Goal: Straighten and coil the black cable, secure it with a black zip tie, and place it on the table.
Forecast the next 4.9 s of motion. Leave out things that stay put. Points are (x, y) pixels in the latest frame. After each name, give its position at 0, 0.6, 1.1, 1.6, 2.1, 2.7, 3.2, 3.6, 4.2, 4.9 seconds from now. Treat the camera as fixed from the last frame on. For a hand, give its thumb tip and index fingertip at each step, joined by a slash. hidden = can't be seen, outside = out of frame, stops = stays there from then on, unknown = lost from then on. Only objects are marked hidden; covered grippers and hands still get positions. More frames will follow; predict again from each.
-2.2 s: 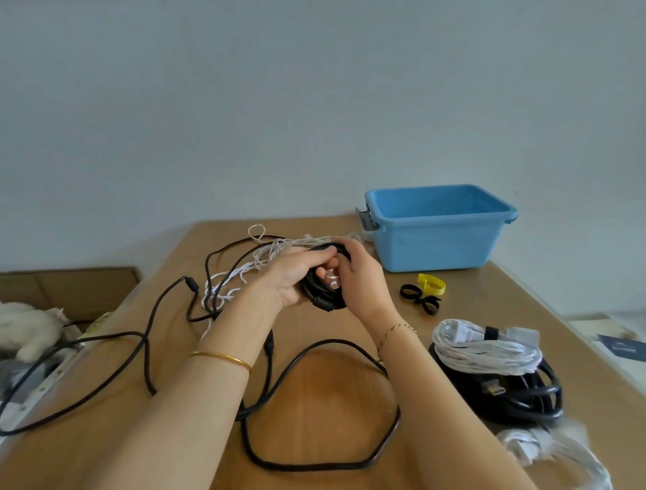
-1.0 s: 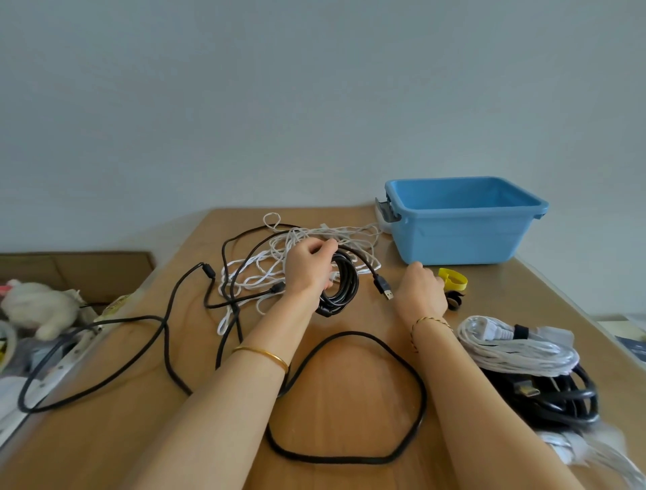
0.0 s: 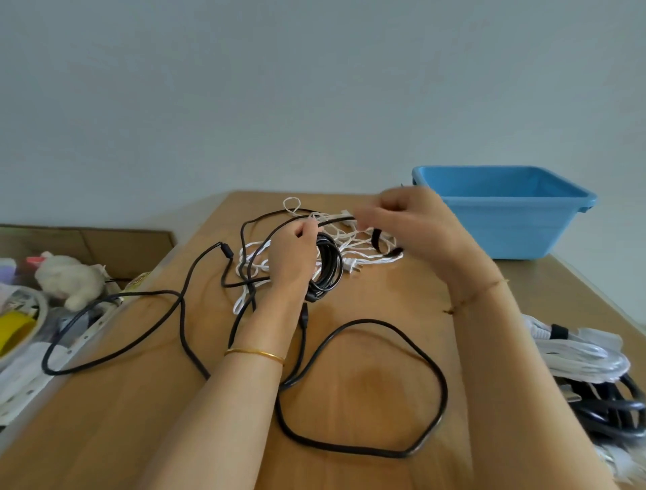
coiled black cable: (327, 266) (333, 255) (333, 254) (333, 263) (322, 253) (322, 250) (327, 254) (331, 256) (324, 261) (331, 259)
black cable tie: (381, 243) (352, 274) (364, 277) (363, 280) hidden hidden (346, 237) (332, 241) hidden hidden
left hand: (310, 222)/(313, 245) (327, 211)/(331, 219) (335, 199)/(330, 216) (346, 216)/(338, 235) (317, 209)/(317, 226) (316, 204)/(317, 213) (321, 207)/(321, 231) (329, 202)/(333, 222) (324, 205)/(325, 219) (336, 200)/(341, 203)
right hand: (357, 209)/(364, 229) (329, 242)/(328, 238) (337, 234)/(346, 240) (334, 235)/(336, 230) (351, 201)/(364, 217) (351, 221)/(343, 196) (362, 230)/(349, 204) (360, 227)/(339, 208) (340, 236)/(333, 228) (354, 228)/(347, 226)

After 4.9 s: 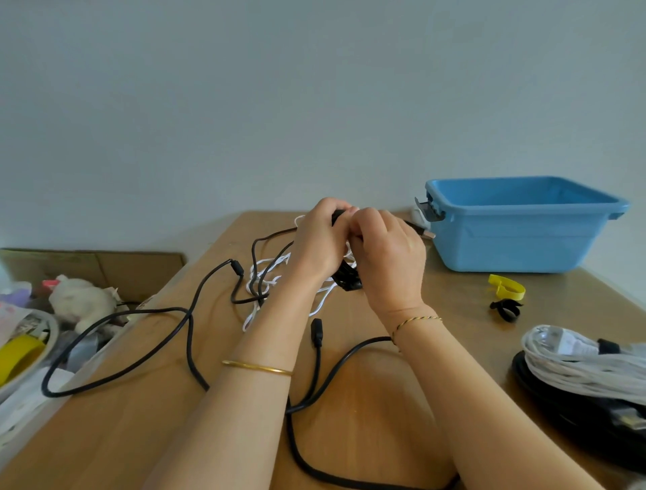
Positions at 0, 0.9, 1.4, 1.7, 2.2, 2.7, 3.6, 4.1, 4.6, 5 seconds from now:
coiled black cable: (346, 271) (356, 247) (363, 246) (357, 244) (351, 242) (365, 241) (370, 238) (372, 230) (376, 224) (389, 229)
black cable tie: hidden (354, 198) (361, 199) (354, 200) (354, 200) (370, 195) (376, 197) (380, 192) (371, 193) (380, 195)
left hand: (350, 210)/(355, 212) (346, 200)/(350, 187) (348, 201)/(363, 198) (347, 194)/(356, 199) (337, 199)/(344, 194) (346, 204)/(359, 196) (368, 211)/(364, 171) (374, 216)/(369, 160) (368, 207)/(370, 138) (376, 208)/(393, 133)
right hand: (370, 238)/(362, 235) (363, 204)/(369, 204) (370, 198)/(372, 198) (370, 193)/(373, 199) (364, 200)/(355, 193) (368, 197)/(361, 192) (374, 201)/(370, 207) (366, 195)/(364, 190) (375, 187)/(367, 209) (377, 188)/(362, 208)

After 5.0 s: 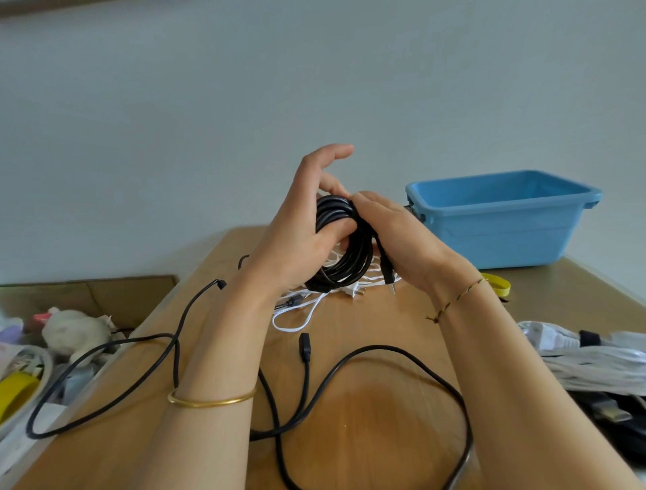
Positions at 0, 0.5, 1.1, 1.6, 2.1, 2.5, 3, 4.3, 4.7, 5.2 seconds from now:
coiled black cable: (345, 245) (342, 249) (401, 289) (425, 314) (398, 327) stops
long black cable: (363, 349) (363, 349) (363, 349) (363, 349) (318, 359) (267, 223) (310, 307) (240, 403) (301, 375) (303, 363)
left hand: (348, 220)/(353, 146) (350, 229)/(342, 152) (357, 236)/(352, 228) (311, 327)/(281, 328) (300, 364)/(303, 366) (144, 247)/(154, 246) (211, 214)/(216, 217) (196, 147)/(190, 165) (277, 234)/(280, 221) (233, 215)/(233, 204)
right hand: (349, 199)/(335, 220) (367, 185)/(333, 215) (398, 254)/(409, 270) (439, 300)/(442, 302) (333, 318)/(316, 317) (348, 214)/(365, 255) (254, 227)/(249, 263) (248, 224)/(232, 236) (331, 194)/(313, 207) (284, 277)/(280, 284)

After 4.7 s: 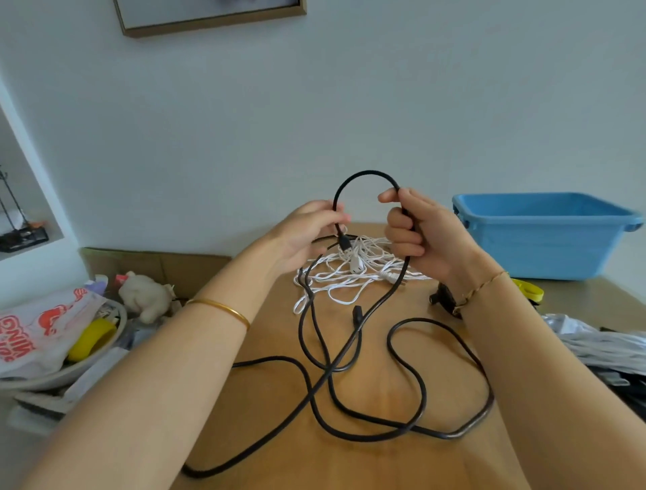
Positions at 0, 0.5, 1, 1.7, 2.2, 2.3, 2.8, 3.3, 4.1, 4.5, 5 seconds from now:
long black cable: (353, 333) (353, 328) (393, 332) (418, 325) (384, 312) (376, 311) (369, 316) (405, 282) (350, 263) (358, 253) (375, 239)
left hand: (349, 219)/(350, 211) (313, 203)/(315, 194) (302, 201)/(305, 194) (368, 224)/(376, 250) (340, 201)/(367, 203) (329, 199)/(354, 195) (338, 216)/(345, 222) (374, 225)/(379, 256) (301, 185)/(314, 191) (337, 213)/(331, 226) (384, 242)/(386, 268)
right hand: (397, 192)/(383, 199) (345, 257)/(339, 263) (344, 273)/(339, 279) (387, 224)/(380, 223) (375, 242)/(357, 241) (361, 256)/(346, 258) (358, 261)/(363, 267) (386, 228)/(381, 225) (351, 289)/(342, 283) (359, 264)/(369, 272) (383, 217)/(396, 239)

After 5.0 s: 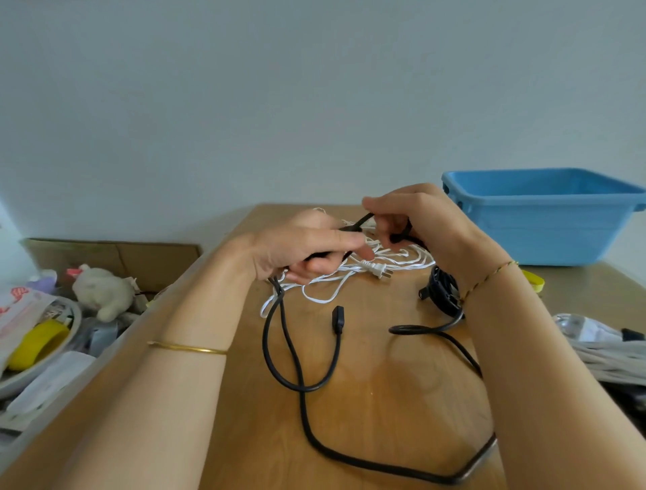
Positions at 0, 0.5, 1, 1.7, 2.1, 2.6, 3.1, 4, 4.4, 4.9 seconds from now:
long black cable: (355, 226) (323, 210) (296, 260) (324, 233) (306, 217) (301, 230) (315, 225) (327, 240) (333, 206) (305, 200)
left hand: (366, 232)/(368, 262) (301, 164)/(344, 176) (292, 187)/(303, 212) (341, 205)/(367, 245) (286, 168)/(325, 179) (275, 182)/(294, 186) (286, 171)/(309, 176) (334, 216)/(330, 238) (345, 216)/(335, 236) (282, 148)/(332, 153)
right hand: (364, 199)/(381, 227) (350, 210)/(344, 244) (316, 291)/(326, 303) (354, 209)/(351, 214) (342, 259)/(318, 243) (327, 277)/(313, 276) (340, 277)/(329, 281) (357, 238)/(361, 242) (367, 192)/(361, 189) (346, 255)/(338, 258)

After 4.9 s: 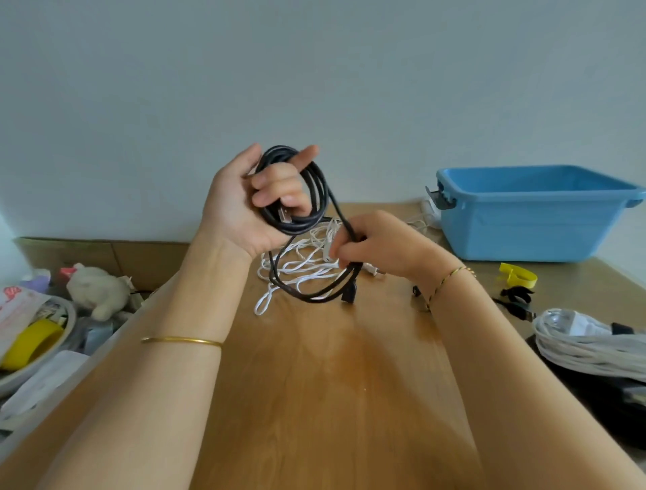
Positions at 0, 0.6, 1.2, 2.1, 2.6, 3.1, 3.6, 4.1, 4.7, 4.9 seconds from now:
long black cable: (298, 197) (281, 207) (329, 213) (296, 197) (291, 182) (269, 163) (320, 206) (248, 176) (269, 174) (294, 230)
left hand: (274, 145)/(324, 149) (267, 150)/(281, 177) (347, 204)/(320, 231) (293, 143)/(339, 164) (263, 119)/(321, 131) (304, 152)/(289, 177) (340, 214)/(335, 238) (218, 122)/(273, 124) (308, 180)/(286, 196) (334, 193)/(323, 231)
right hand: (340, 252)/(332, 255) (345, 262)/(311, 269) (354, 218)/(342, 207) (346, 179)/(344, 195) (329, 247)/(324, 244) (317, 251)/(317, 254) (361, 193)/(339, 191) (303, 239)/(310, 248) (333, 230)/(321, 228) (362, 178)/(348, 176)

